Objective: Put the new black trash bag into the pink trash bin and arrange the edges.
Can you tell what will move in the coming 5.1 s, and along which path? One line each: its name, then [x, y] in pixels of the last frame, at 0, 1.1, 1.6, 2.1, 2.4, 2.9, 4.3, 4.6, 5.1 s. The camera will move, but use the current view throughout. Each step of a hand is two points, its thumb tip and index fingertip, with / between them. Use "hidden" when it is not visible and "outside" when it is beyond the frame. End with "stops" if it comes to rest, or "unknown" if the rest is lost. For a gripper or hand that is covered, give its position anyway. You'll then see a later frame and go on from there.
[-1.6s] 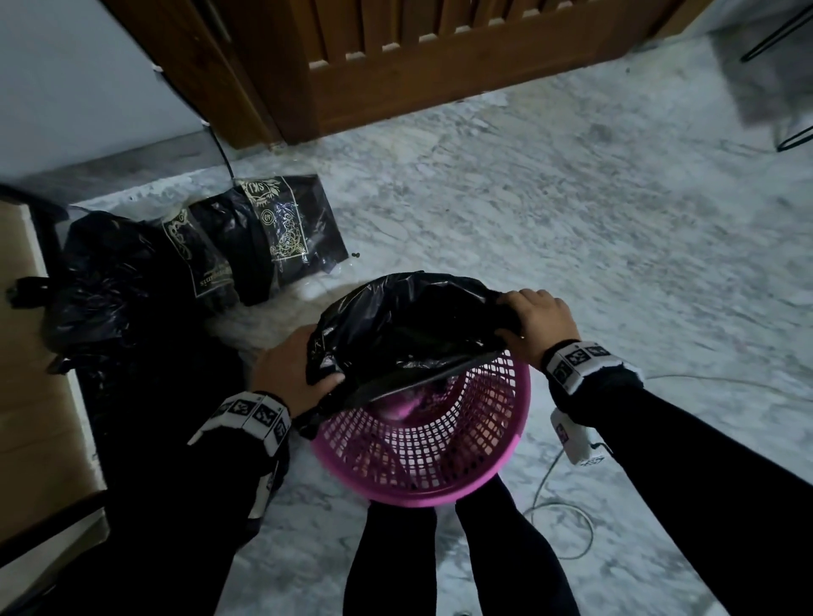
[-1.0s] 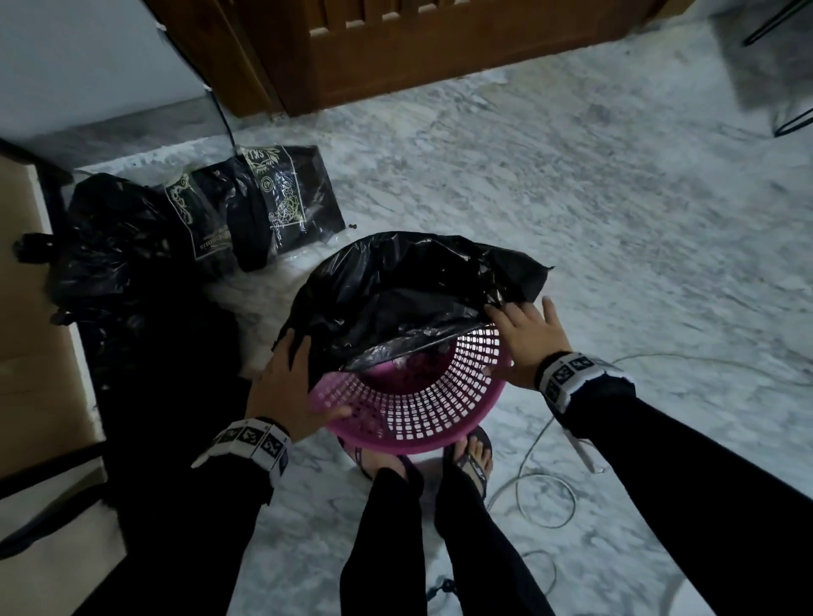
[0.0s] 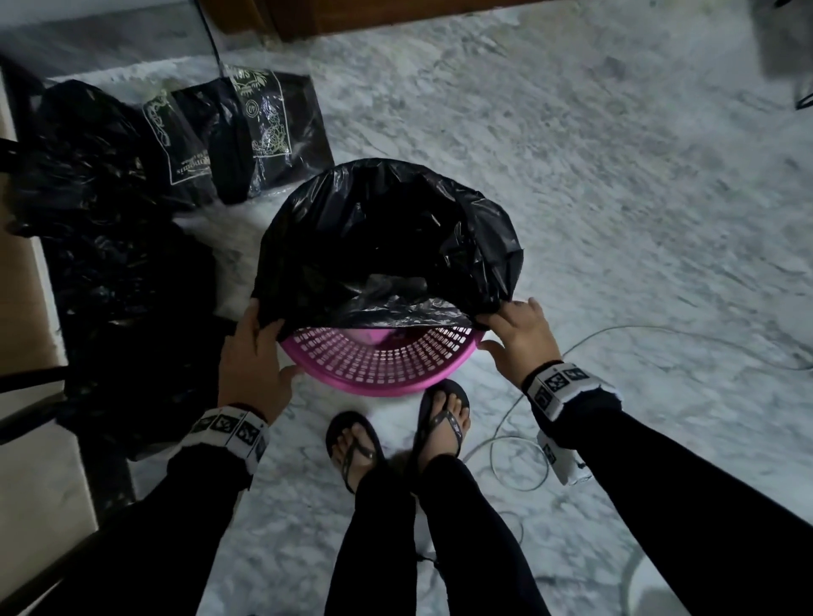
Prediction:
black trash bag: [387, 248] [383, 276] [385, 287] [379, 286] [379, 287] [383, 289] [391, 284] stops
pink mesh trash bin: [385, 311] [383, 292] [385, 295] [378, 293] [379, 295] [383, 294] [391, 289] stops
left hand: [300, 376]/[278, 326] [326, 376]/[317, 409] [340, 399]/[310, 384] [343, 393]/[316, 391] [348, 408]/[308, 390] [344, 395]/[316, 395] [352, 380]/[335, 386] [351, 384]/[342, 391] [350, 386]/[331, 390]
right hand: [483, 348]/[484, 326] [431, 367]/[459, 377] [454, 367]/[477, 337] [455, 377]/[482, 349] [464, 374]/[459, 350] [451, 376]/[481, 332] [476, 350]/[490, 332] [494, 357]/[498, 336] [489, 357]/[493, 333]

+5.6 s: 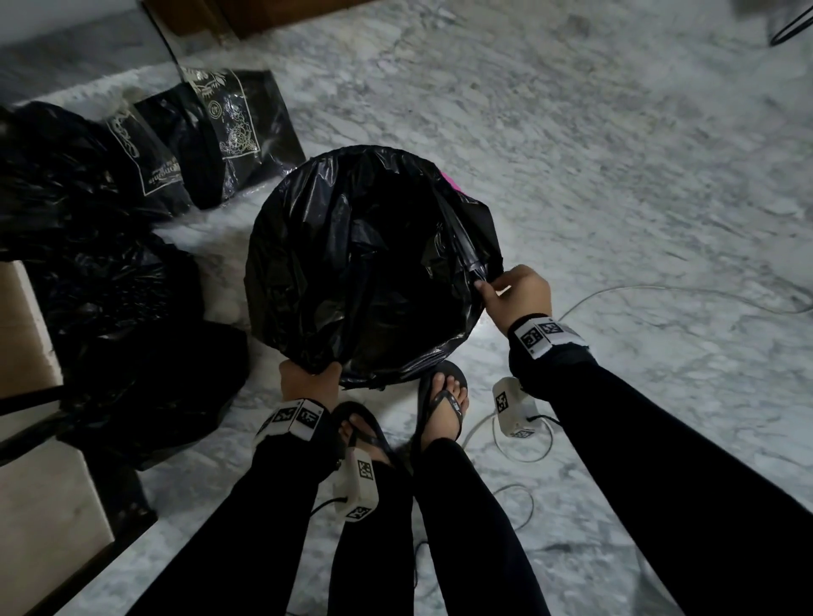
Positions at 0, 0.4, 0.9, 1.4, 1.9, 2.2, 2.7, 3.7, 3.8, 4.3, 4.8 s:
black trash bag: [371, 264] [372, 261] [369, 261] [371, 261] [375, 265] [401, 256] [390, 248] stops
pink mesh trash bin: [371, 268] [372, 266] [372, 265] [373, 266] [377, 270] [400, 261] [390, 253] stops
left hand: [334, 365]/[315, 368] [327, 357]/[304, 356] [327, 359]/[309, 355] [374, 379]/[309, 349] [382, 388]/[312, 355] [383, 374]/[314, 327] [384, 363]/[320, 327] [372, 368]/[309, 327] [359, 357]/[303, 328] [342, 357]/[309, 329] [343, 359]/[308, 331]
right hand: [480, 281]/[491, 290] [492, 268]/[491, 256] [486, 272]/[478, 264] [502, 275]/[494, 260] [497, 292]/[494, 277] [505, 328]/[506, 320] [472, 317]/[483, 296] [450, 349]/[492, 317] [443, 351]/[486, 323] [447, 364]/[476, 340] [446, 350]/[458, 352]

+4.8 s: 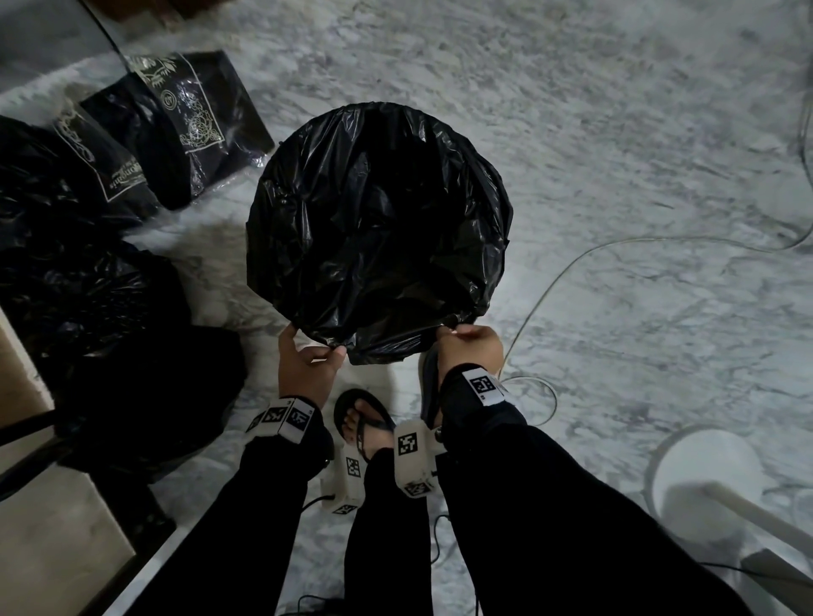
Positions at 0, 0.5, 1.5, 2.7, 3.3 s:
black trash bag: [379, 231] [379, 233] [384, 239] [387, 229] [346, 214]
pink mesh trash bin: [379, 236] [379, 238] [384, 244] [388, 233] [346, 218]
left hand: [341, 349]/[302, 325] [345, 349]/[303, 323] [350, 349]/[303, 325] [294, 272]/[257, 236] [293, 308]/[229, 257]
right hand: [445, 328]/[458, 328] [442, 328]/[442, 338] [448, 344]/[456, 348] [376, 348]/[393, 318] [395, 322]/[458, 243]

